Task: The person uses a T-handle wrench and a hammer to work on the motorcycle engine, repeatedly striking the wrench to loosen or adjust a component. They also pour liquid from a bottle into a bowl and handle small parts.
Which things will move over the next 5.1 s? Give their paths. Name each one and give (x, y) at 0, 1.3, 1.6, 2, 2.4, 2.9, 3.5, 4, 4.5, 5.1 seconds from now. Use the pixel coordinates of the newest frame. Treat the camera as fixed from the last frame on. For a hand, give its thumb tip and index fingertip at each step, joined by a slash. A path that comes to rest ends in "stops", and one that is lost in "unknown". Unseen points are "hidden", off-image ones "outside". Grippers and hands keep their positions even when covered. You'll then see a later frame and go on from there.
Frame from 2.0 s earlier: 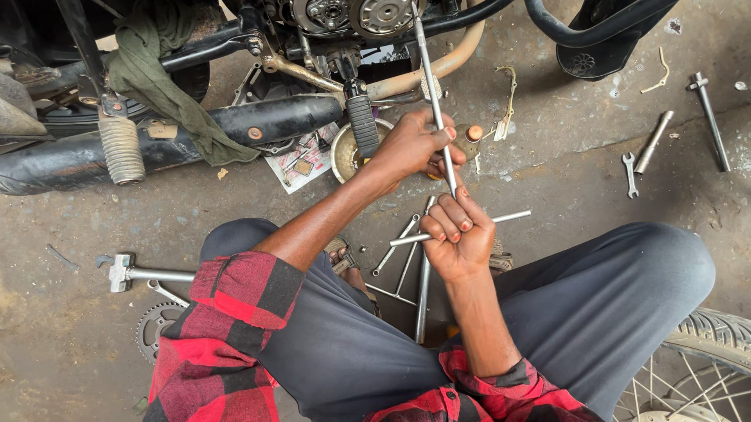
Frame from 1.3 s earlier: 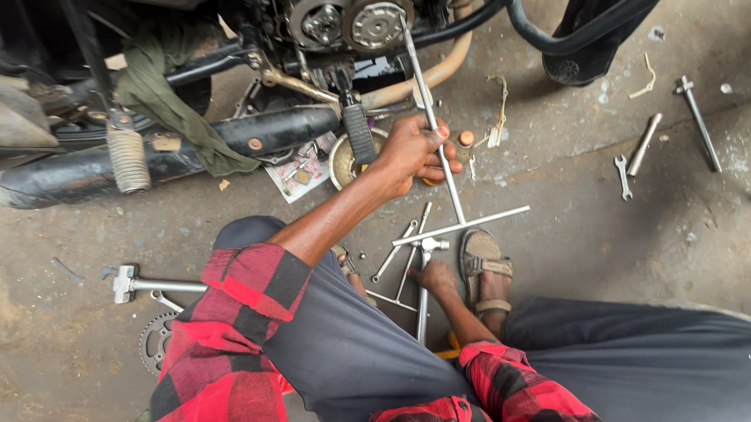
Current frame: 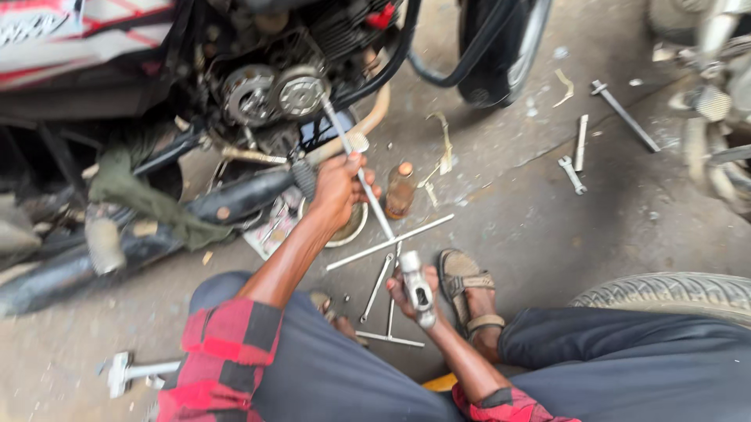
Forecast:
steel ball-peen hammer: (414, 287) (416, 293) (428, 297) (416, 292) (420, 311) (430, 320) (424, 297) (430, 296) (426, 294) (426, 282)
left hand: (356, 154)/(365, 164) (355, 148)/(364, 162) (354, 148)/(365, 163) (351, 146)/(362, 159) stops
right hand: (386, 277)/(401, 288) (391, 287)/(398, 294) (401, 279)/(402, 279) (388, 288)/(392, 290) (389, 293)/(400, 301) (389, 312)/(401, 315) (388, 289)/(396, 298) (391, 292)/(400, 298) (390, 291)/(398, 296) (397, 282)/(403, 285)

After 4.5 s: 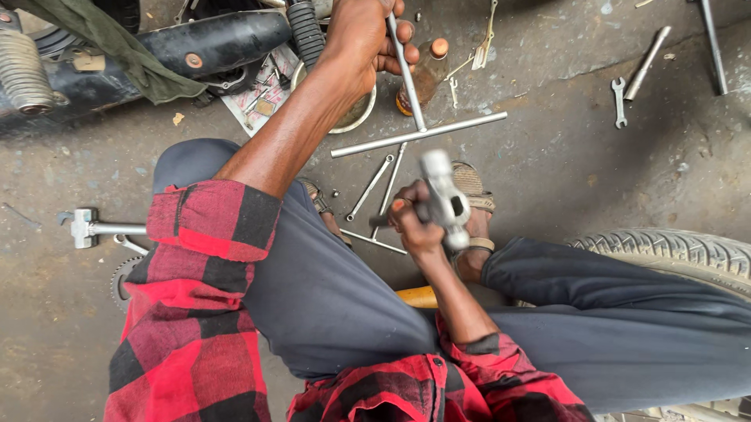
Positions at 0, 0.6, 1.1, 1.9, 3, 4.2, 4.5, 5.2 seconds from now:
long steel T-handle wrench: (398, 49) (399, 48) (402, 45) (401, 29) (419, 39) (401, 30) (389, 24) (402, 31)
steel ball-peen hammer: (432, 206) (431, 193) (415, 209) (416, 224) stops
left hand: outside/(396, 8) outside/(395, 7) outside/(402, 11) outside/(402, 30) (329, 10)/outside (331, 11)/(318, 3) outside (408, 26)/(414, 39)
right hand: (400, 199)/(407, 205) (407, 188)/(412, 193) (411, 179)/(414, 181) (439, 87)/(403, 70) (451, 140)/(427, 112) (420, 108)/(427, 68) (389, 124)/(409, 64) (381, 179)/(401, 128)

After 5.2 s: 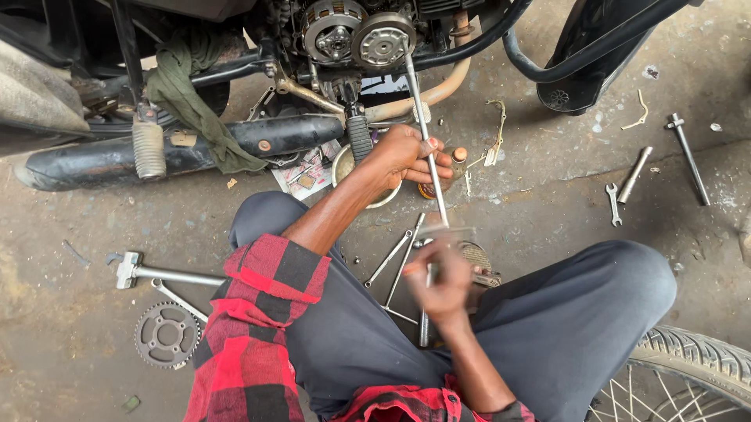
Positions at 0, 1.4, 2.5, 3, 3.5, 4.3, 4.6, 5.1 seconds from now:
long steel T-handle wrench: (428, 147) (431, 151) hidden hidden (388, 164) (402, 146) (400, 146) (410, 151)
left hand: (433, 141)/(437, 150) (422, 103)/(438, 115) unknown
right hand: (403, 259)/(422, 219) (411, 265)/(417, 242) (441, 238)/(436, 233) (427, 232)/(421, 231) (462, 234)/(459, 229) (409, 252)/(410, 199) (413, 257)/(419, 201) (413, 219)/(410, 191)

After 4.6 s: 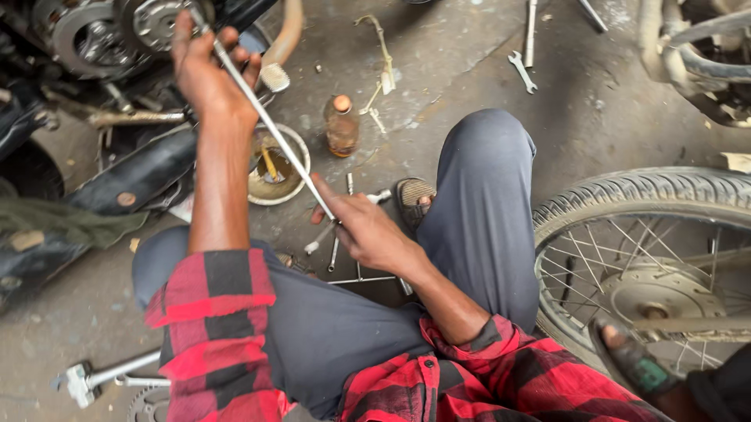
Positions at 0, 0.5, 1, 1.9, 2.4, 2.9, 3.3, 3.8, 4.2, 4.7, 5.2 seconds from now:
long steel T-handle wrench: (268, 122) (282, 122) (285, 118) (281, 148) (290, 134) (293, 130) (293, 130) (292, 127) (296, 128) (293, 131) (290, 134)
left hand: (204, 37)/(183, 14) (217, 12)/(220, 10) outside (176, 50)/(194, 50) (186, 65)/(198, 56) (220, 49)/(235, 47) (225, 49)/(240, 51) (245, 47)/(253, 60) (237, 48)/(253, 53) (234, 45)/(253, 57) (211, 45)/(229, 42)
right hand: (341, 233)/(315, 175) (317, 198)/(302, 167) (310, 166)/(309, 168) (310, 201)/(313, 190) (310, 183)/(304, 178) (302, 170)/(294, 166) (303, 173)/(302, 170) (306, 171)/(306, 176) (315, 169)/(315, 168) (304, 167)/(307, 168) (293, 156)/(296, 163)

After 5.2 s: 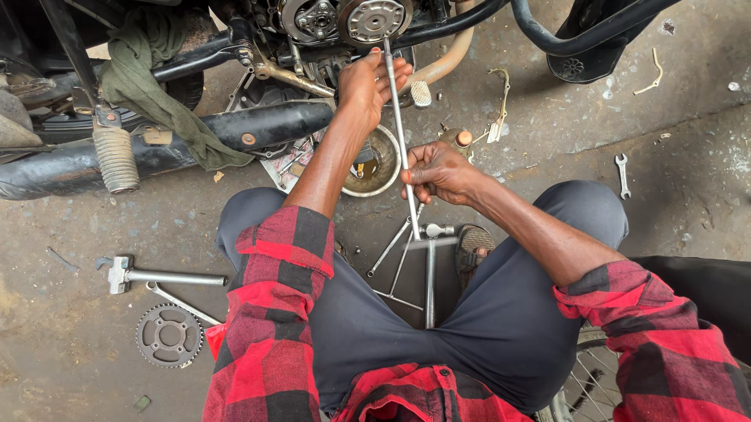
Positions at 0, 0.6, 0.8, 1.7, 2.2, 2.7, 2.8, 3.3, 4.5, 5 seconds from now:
long steel T-handle wrench: (402, 147) (399, 144) (397, 142) (384, 207) (332, 369) (266, 232) (256, 223) (321, 195) (398, 130) (400, 129)
left hand: (375, 51)/(389, 54) (383, 31)/(395, 35) (388, 31)/(398, 31) (350, 70)/(363, 86) (333, 199)/(354, 221) (202, 116)/(223, 131) (195, 114)/(217, 129) (258, 65)/(273, 82) (381, 63)/(392, 54) (381, 66)/(392, 56)
right hand: (400, 166)/(398, 173) (400, 161)/(397, 164) (398, 163)/(395, 159) (396, 206)/(386, 212) (363, 325)/(373, 316) (357, 285)/(363, 262) (357, 289)/(361, 263) (361, 274)/(334, 216) (407, 207)/(410, 173) (408, 207)/(412, 176)

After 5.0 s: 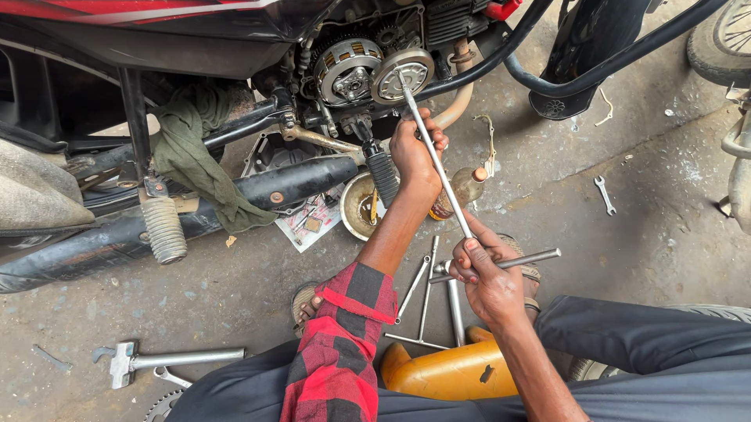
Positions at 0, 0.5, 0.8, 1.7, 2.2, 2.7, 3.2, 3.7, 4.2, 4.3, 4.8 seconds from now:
long steel T-handle wrench: (442, 173) (444, 174) (447, 185) (454, 187) (445, 188) (446, 184) (443, 185) (449, 182) (441, 195) (438, 190) (431, 189)
left hand: (414, 120)/(423, 112) (422, 114)/(435, 126) (428, 111)/(429, 138) (433, 107)/(431, 131) (406, 100)/(420, 117) (396, 84)/(416, 90) (393, 83)/(414, 85) (391, 68)/(406, 74) (379, 100)/(393, 97) stops
right hand: (467, 244)/(460, 214) (471, 235)/(462, 209) (429, 314)/(435, 269) (452, 306)/(468, 299) (470, 291)/(452, 269) (445, 313)/(489, 264) (491, 286)/(494, 233) (478, 265)/(485, 232) (479, 253)/(465, 233) (474, 246)/(462, 228) (462, 247)/(452, 228)

